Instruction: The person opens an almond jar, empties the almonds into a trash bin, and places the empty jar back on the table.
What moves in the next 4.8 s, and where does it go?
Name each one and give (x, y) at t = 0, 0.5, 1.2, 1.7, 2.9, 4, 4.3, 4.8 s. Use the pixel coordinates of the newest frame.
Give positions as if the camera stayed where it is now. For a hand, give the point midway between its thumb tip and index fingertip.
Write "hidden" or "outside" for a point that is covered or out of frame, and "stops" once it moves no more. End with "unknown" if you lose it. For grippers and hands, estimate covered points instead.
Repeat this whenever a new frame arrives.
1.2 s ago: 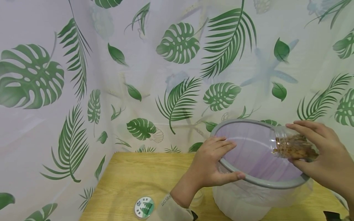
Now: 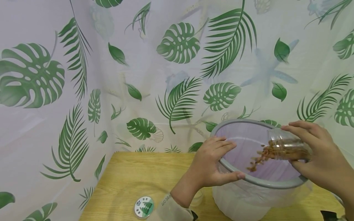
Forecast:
bunch of brown almonds: (287, 150) (291, 151) (284, 153) (283, 154) (286, 155) (283, 158) (284, 158) (289, 154)

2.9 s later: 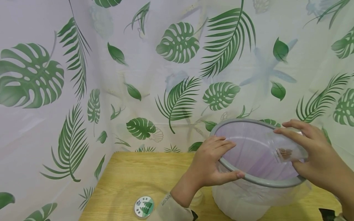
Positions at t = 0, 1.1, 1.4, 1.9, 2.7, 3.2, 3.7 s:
clear plastic jar: (289, 146) (287, 149) (287, 149) (290, 147) (290, 145) (299, 143) (304, 146)
right hand: (284, 141) (285, 145) (285, 145) (288, 143) (285, 141) (292, 138) (301, 142)

